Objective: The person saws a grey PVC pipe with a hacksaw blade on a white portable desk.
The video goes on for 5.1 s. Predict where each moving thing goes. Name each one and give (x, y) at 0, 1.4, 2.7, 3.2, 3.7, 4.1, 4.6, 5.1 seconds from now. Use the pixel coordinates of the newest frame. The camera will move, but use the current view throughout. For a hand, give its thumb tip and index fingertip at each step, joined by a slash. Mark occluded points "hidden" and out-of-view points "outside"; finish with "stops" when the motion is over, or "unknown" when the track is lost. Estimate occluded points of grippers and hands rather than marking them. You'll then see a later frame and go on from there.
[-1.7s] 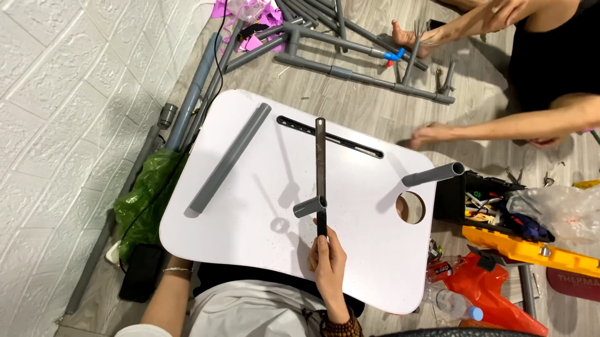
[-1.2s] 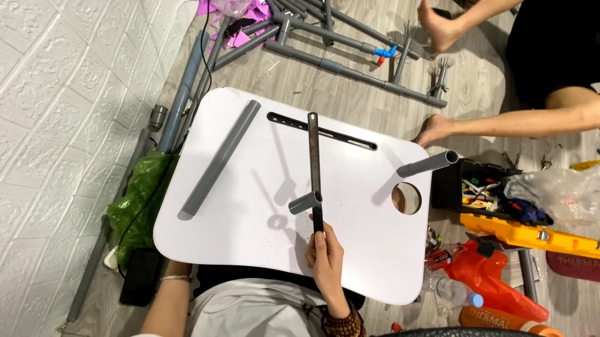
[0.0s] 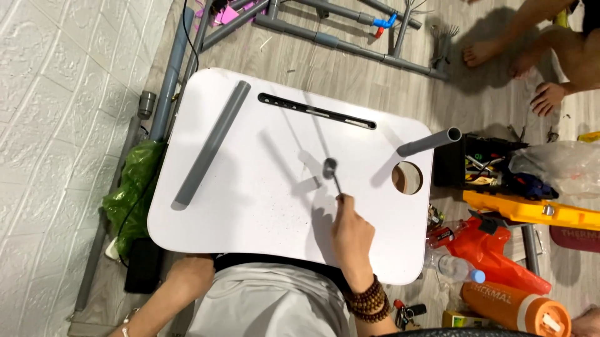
hacksaw blade with black handle: (323, 145) (343, 150) (307, 157) (322, 158) (322, 171) (326, 197) (308, 182) (312, 173)
short grey PVC pipe: (329, 168) (322, 185) (293, 194) (303, 195) (298, 201) (291, 208) (281, 197) (288, 197)
left hand: (211, 269)/(203, 270) (277, 241)/(277, 220) (276, 175)/(294, 192) (288, 175)/(303, 190) (288, 182)/(303, 200) (274, 181)/(293, 195) (264, 165)/(285, 193) (272, 167)/(290, 194)
right hand: (341, 204)/(343, 200) (329, 223)/(319, 213) (299, 232)/(290, 239) (305, 230)/(297, 240) (308, 233)/(301, 239) (311, 244)/(304, 246) stops

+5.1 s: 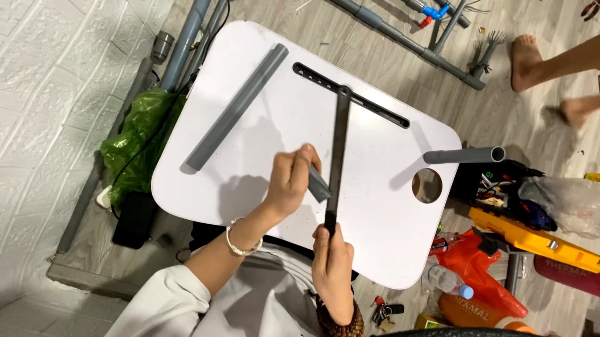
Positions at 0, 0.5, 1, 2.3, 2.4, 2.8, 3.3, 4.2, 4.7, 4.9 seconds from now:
hacksaw blade with black handle: (337, 159) (328, 160) (340, 179) (345, 145) (333, 152) (332, 154) (352, 152) (333, 161) (337, 146) (345, 150)
short grey PVC pipe: (314, 181) (310, 184) (293, 152) (322, 168) (317, 172) (312, 177) (321, 186) (316, 178) (315, 180) (320, 185)
left hand: (305, 147)/(315, 178) (301, 144)/(312, 176) (279, 119)/(293, 146) (321, 180)/(330, 167) (307, 172)/(328, 171) (299, 161)/(317, 174) (311, 162)/(324, 182) (309, 161)/(321, 179) (311, 161)/(319, 179) (315, 165)/(321, 180)
right hand: (320, 228)/(315, 237) (319, 229)/(312, 238) (327, 235)/(318, 237) (329, 220)/(326, 213) (325, 222)/(320, 219) (316, 226)/(311, 227) (318, 225)/(313, 226) (325, 229)/(321, 232) (323, 218)/(314, 227) (324, 219)/(315, 228)

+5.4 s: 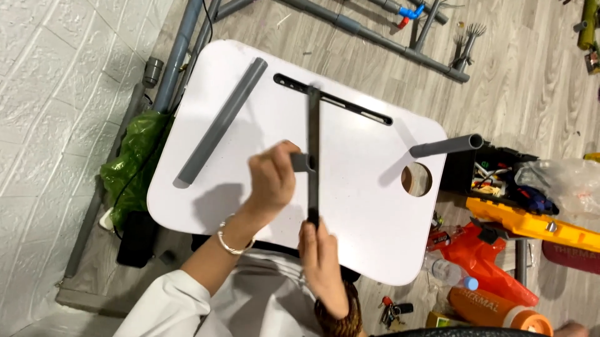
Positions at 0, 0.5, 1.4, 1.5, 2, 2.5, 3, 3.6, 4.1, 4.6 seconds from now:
hacksaw blade with black handle: (313, 156) (340, 145) (350, 144) (340, 154) (329, 136) (329, 141) (304, 154) (321, 149) (313, 148) (326, 138)
short grey PVC pipe: (295, 162) (313, 177) (317, 182) (314, 175) (315, 165) (316, 175) (295, 151) (311, 167) (302, 150) (316, 176)
left hand: (294, 153)/(302, 166) (299, 159)/(316, 177) (310, 163)/(324, 176) (312, 161)/(322, 174) (301, 158)/(314, 183) (312, 170)/(318, 183) (295, 155)/(307, 170) (306, 170)/(315, 181) (305, 152)/(308, 164) (320, 179)/(319, 186)
right hand: (310, 224)/(302, 236) (313, 219)/(306, 227) (317, 218)/(310, 223) (316, 220)/(310, 225) (319, 221)/(328, 197) (319, 223)/(338, 192) (314, 225)/(327, 193) (318, 222)/(330, 192) (315, 218)/(323, 191) (322, 211)/(329, 184)

